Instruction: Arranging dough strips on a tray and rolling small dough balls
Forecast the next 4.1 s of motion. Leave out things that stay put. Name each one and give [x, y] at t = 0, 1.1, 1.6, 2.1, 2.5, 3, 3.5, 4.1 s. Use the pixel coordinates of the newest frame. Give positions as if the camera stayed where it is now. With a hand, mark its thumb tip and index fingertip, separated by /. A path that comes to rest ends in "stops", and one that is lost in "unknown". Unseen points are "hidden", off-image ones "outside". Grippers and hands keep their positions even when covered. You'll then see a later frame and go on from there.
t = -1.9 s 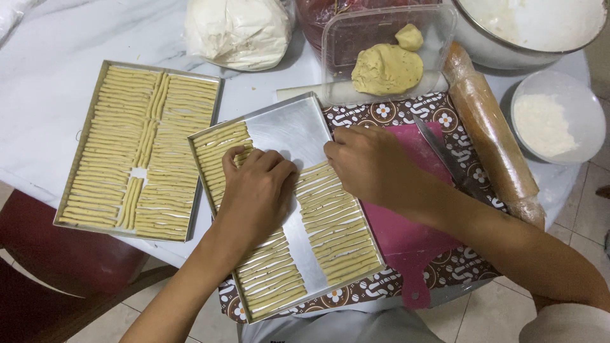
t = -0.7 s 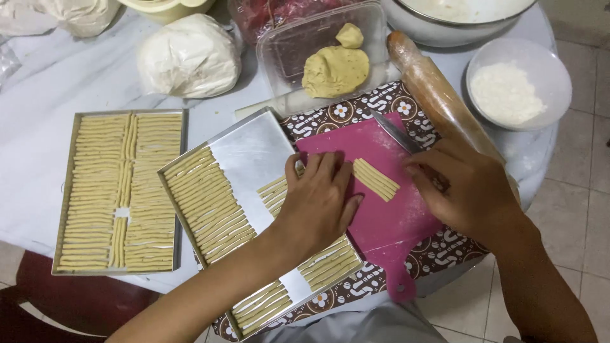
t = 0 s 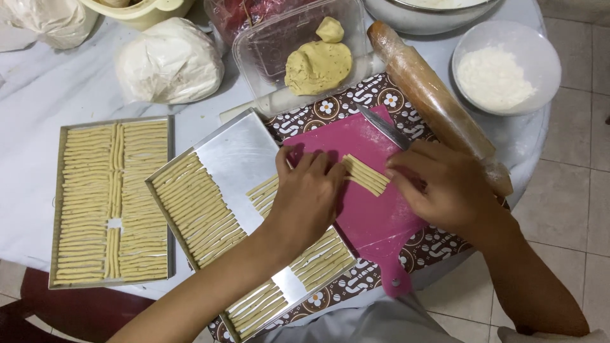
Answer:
thin yellow dough strip: [361, 182] [283, 188] [259, 177] stops
left hand: [328, 197]/[344, 164] [257, 218]/[255, 203] [231, 197]/[232, 199] [232, 200]/[234, 197] [207, 207]/[218, 192] [321, 181]/[313, 166] [344, 187]/[339, 162] [344, 186]/[339, 179]
right hand: [394, 172]/[389, 164] [309, 171]/[316, 183] [268, 164]/[279, 171] [272, 164]/[274, 166] [269, 158]/[278, 166] [364, 154]/[363, 153] [392, 171]/[387, 165] [380, 178]/[381, 172]

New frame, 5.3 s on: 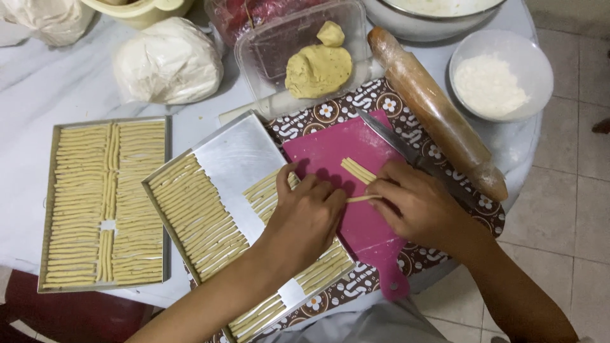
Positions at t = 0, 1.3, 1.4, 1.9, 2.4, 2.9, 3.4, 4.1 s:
thin yellow dough strip: [359, 198] [247, 189] [241, 184] [255, 175] [257, 176] [256, 176] [261, 174] [261, 174]
left hand: [340, 206]/[342, 203] [230, 211]/[232, 184] [220, 206]/[221, 201] [230, 193]/[237, 188] [225, 198]/[236, 189] [225, 201]/[236, 192] [219, 200]/[231, 191] [345, 189]/[335, 174]
right hand: [368, 201]/[370, 197] [259, 162]/[271, 186] [241, 159]/[261, 177] [252, 166]/[264, 167] [260, 168]/[269, 168] [261, 165]/[269, 167] [266, 161]/[282, 169] [398, 172]/[392, 161]

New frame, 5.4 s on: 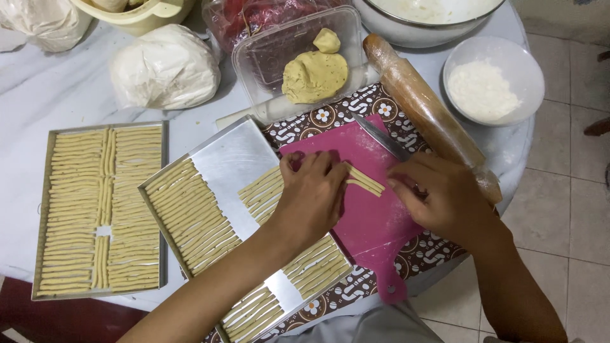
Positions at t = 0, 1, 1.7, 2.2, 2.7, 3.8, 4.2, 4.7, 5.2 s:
thin yellow dough strip: [363, 186] [300, 192] [250, 177] [250, 176] [250, 177] [256, 176] stops
left hand: [340, 184]/[348, 170] [272, 216]/[273, 211] [225, 196]/[228, 195] [219, 198]/[226, 196] [218, 199]/[225, 196] [346, 187]/[339, 161] [351, 185]/[349, 164] [351, 182]/[345, 175] [353, 181]/[352, 169]
right hand: [393, 182]/[390, 177] [318, 186]/[325, 187] [262, 164]/[271, 169] [263, 162]/[267, 166] [261, 161]/[264, 163] [395, 177]/[393, 174] [400, 180]/[397, 171] [391, 186]/[389, 177] [389, 186]/[386, 179]

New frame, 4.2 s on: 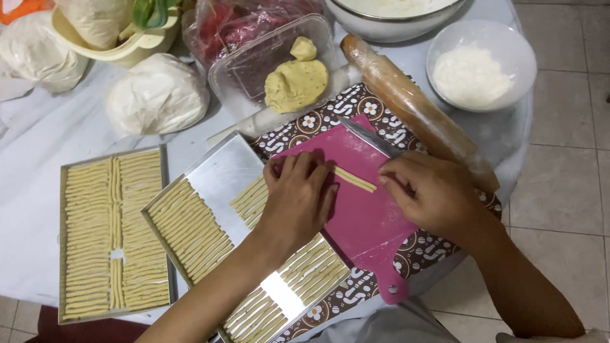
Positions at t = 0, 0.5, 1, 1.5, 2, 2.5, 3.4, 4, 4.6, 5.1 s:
thin yellow dough strip: [354, 180] [352, 180] [351, 179] [352, 182] [358, 186] [365, 193] [351, 195] [337, 194] [255, 192] [231, 190]
thin yellow dough strip: [356, 177] [354, 177] [354, 176] [355, 177] [361, 182] [364, 175] [362, 191] stops
left hand: [335, 190]/[332, 169] [335, 186]/[329, 180] [336, 185]/[335, 173] [340, 187]/[341, 182] [343, 188]/[347, 183] [345, 195]/[351, 188] [334, 195]/[335, 191] [316, 189]/[318, 182] [231, 216]/[233, 211] [215, 209]/[215, 208]
right hand: [382, 180]/[378, 171] [374, 186]/[372, 178] [373, 187]/[369, 180] [370, 187]/[366, 181] [369, 187]/[363, 184] [372, 193]/[368, 188] [367, 205]/[361, 199] [354, 206]/[354, 197] [272, 182]/[282, 184] [239, 177]/[250, 177]

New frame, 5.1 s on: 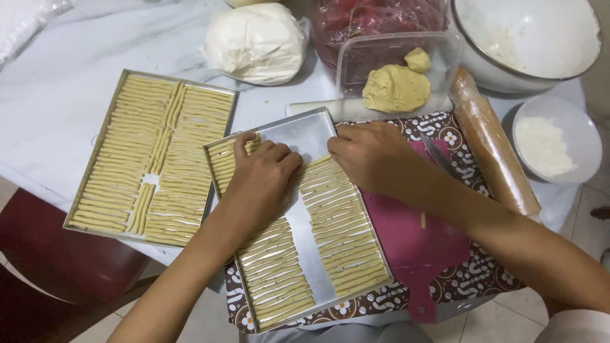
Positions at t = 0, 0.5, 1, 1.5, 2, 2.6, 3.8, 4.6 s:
thin yellow dough strip: [317, 161] [316, 160] [316, 159] [334, 158] [334, 158] [334, 158] hidden hidden
thin yellow dough strip: [423, 218] [423, 218] [423, 218] [423, 218] [423, 218] [431, 203] [312, 154] [309, 154]
left hand: [296, 173]/[297, 172] [294, 169]/[297, 169] [293, 170]/[296, 170] [324, 172]/[323, 168] [438, 188]/[451, 177] [435, 191]/[433, 183] [293, 163]/[292, 163] [290, 164]/[289, 165]
right hand: [334, 152]/[345, 156] [332, 151]/[336, 151] [337, 152]/[341, 154] [411, 176]/[420, 162] [428, 228]/[448, 208] [452, 217]/[452, 217] [332, 151]/[336, 147] [331, 149]/[336, 146]

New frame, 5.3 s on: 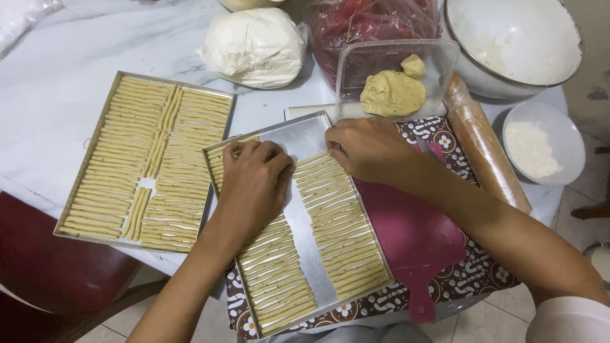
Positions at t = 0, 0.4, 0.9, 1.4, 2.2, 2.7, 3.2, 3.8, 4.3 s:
partly filled metal baking tray: [296, 222] [296, 222] [296, 222] [298, 222] [285, 197] [293, 192] stops
thin yellow dough strip: [311, 158] [314, 158] [320, 143] stops
left hand: [290, 170]/[292, 169] [291, 170]/[294, 168] [260, 179]/[269, 165] [213, 165]/[197, 164] [204, 146]/[203, 157] [258, 144]/[243, 135] [437, 273]/[426, 260] [433, 261]/[425, 249] [439, 216]/[416, 178]
right hand: [332, 151]/[338, 150] [333, 147]/[341, 150] [340, 148]/[349, 146] [354, 168]/[369, 186] [344, 154]/[360, 167] [384, 148]/[391, 153] [429, 112]/[429, 83] [429, 77]/[419, 67] [432, 104]/[418, 83]

